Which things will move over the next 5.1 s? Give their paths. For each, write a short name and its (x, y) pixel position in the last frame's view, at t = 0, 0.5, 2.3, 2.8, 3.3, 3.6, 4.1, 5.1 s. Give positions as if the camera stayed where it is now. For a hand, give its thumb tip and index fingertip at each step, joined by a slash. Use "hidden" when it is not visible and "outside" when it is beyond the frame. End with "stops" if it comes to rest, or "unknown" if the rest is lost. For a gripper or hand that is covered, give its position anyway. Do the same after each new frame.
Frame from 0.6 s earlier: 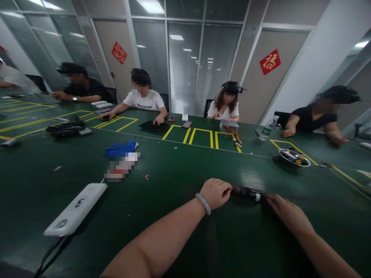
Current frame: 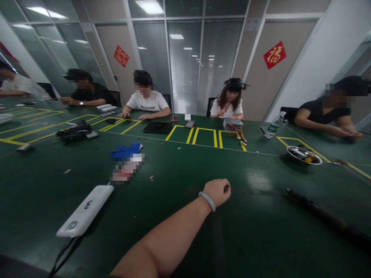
black corded electric screwdriver: (328, 218) (328, 218) (328, 218) (255, 194) (224, 185) (221, 185) (217, 183) (217, 183)
left hand: (230, 190)/(229, 189) (231, 193)/(227, 192) (229, 191)/(227, 191) (243, 195)/(248, 190) (239, 200)/(244, 185) (243, 203)/(243, 192) (233, 199)/(236, 193) (234, 199)/(236, 196)

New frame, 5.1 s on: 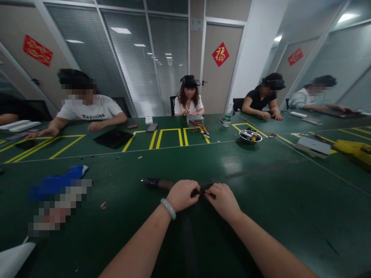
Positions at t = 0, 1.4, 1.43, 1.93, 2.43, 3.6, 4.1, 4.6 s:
black corded electric screwdriver: (175, 187) (174, 186) (174, 186) (173, 187) (173, 186) hidden (281, 184) (281, 184)
left hand: (198, 195)/(200, 192) (198, 196)/(199, 193) (198, 196)/(199, 193) (198, 196)/(198, 192) (198, 195)/(198, 194) (199, 195)/(201, 183) (201, 197)/(203, 183) (195, 198)/(204, 184)

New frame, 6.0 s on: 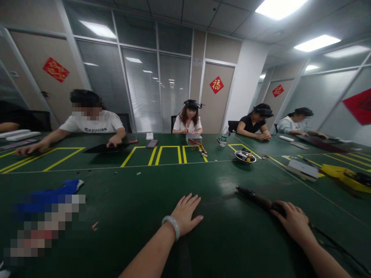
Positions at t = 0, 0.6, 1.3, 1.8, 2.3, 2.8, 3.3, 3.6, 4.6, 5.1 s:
black corded electric screwdriver: (268, 204) (181, 207) (180, 207) (180, 208) (175, 206) stops
left hand: (203, 217)/(202, 198) (202, 207)/(206, 196) (201, 214)/(201, 201) (205, 220)/(207, 209) (199, 214)/(201, 210) (201, 215)/(199, 210) (200, 213)/(199, 210) stops
right hand: (273, 210)/(275, 203) (198, 210)/(194, 197) (231, 213)/(226, 209) (219, 207)/(216, 207) (215, 219)/(213, 217) (213, 213)/(211, 211) (211, 214)/(208, 212) (210, 213)/(207, 212) (206, 214)/(205, 213) (206, 213)/(204, 212)

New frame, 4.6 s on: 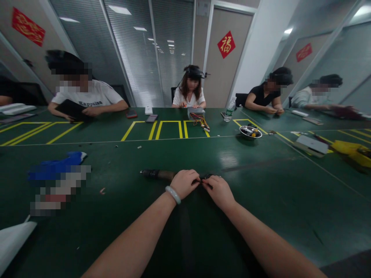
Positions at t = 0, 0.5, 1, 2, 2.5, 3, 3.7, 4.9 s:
black corded electric screwdriver: (173, 176) (173, 177) (174, 176) (173, 177) (172, 176) (173, 176) (179, 176) (259, 170)
left hand: (199, 183)/(199, 182) (199, 182)/(200, 181) (199, 181)/(200, 181) (199, 181)/(200, 182) (195, 184)/(200, 175) (195, 183)/(200, 176) (192, 177)/(198, 167) (195, 184)/(194, 170)
right hand: (205, 184)/(203, 183) (204, 183)/(202, 182) (204, 184)/(202, 181) (206, 185)/(206, 185) (204, 182)/(203, 183) (204, 181)/(203, 182) (212, 176)/(212, 176) (268, 184)/(275, 172)

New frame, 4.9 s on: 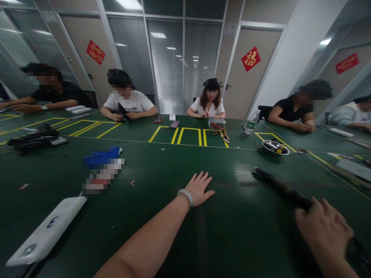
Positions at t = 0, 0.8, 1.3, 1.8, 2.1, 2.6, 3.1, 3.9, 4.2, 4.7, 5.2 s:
black corded electric screwdriver: (285, 190) (288, 191) (288, 191) (288, 191) (288, 191) (277, 187) (192, 182) (183, 183) (184, 184) stops
left hand: (213, 192)/(213, 178) (206, 196)/(213, 181) (213, 191)/(213, 178) (214, 199)/(215, 184) (203, 185)/(201, 174) (203, 183)/(201, 173) (213, 194)/(214, 175) (201, 193)/(203, 185) (212, 200)/(213, 188) (212, 196)/(212, 193) (212, 194)/(212, 192)
right hand: (296, 207)/(306, 196) (202, 196)/(198, 182) (194, 226)/(190, 195) (209, 212)/(208, 179) (290, 191)/(307, 185) (291, 199)/(294, 192) (211, 190)/(208, 179) (233, 198)/(231, 198) (232, 199)/(230, 197) (226, 199)/(225, 201) (225, 193)/(222, 192)

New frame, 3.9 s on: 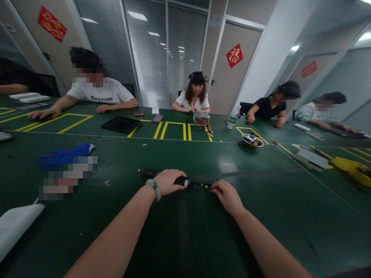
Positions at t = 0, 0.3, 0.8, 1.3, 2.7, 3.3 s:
left hand: (183, 187)/(186, 179) (194, 193)/(195, 181) (195, 189)/(195, 186) stops
right hand: (215, 189)/(212, 189) (213, 190)/(212, 189) (208, 191)/(206, 192) (207, 185)/(205, 184) (201, 188)/(200, 188) (201, 186)/(197, 184)

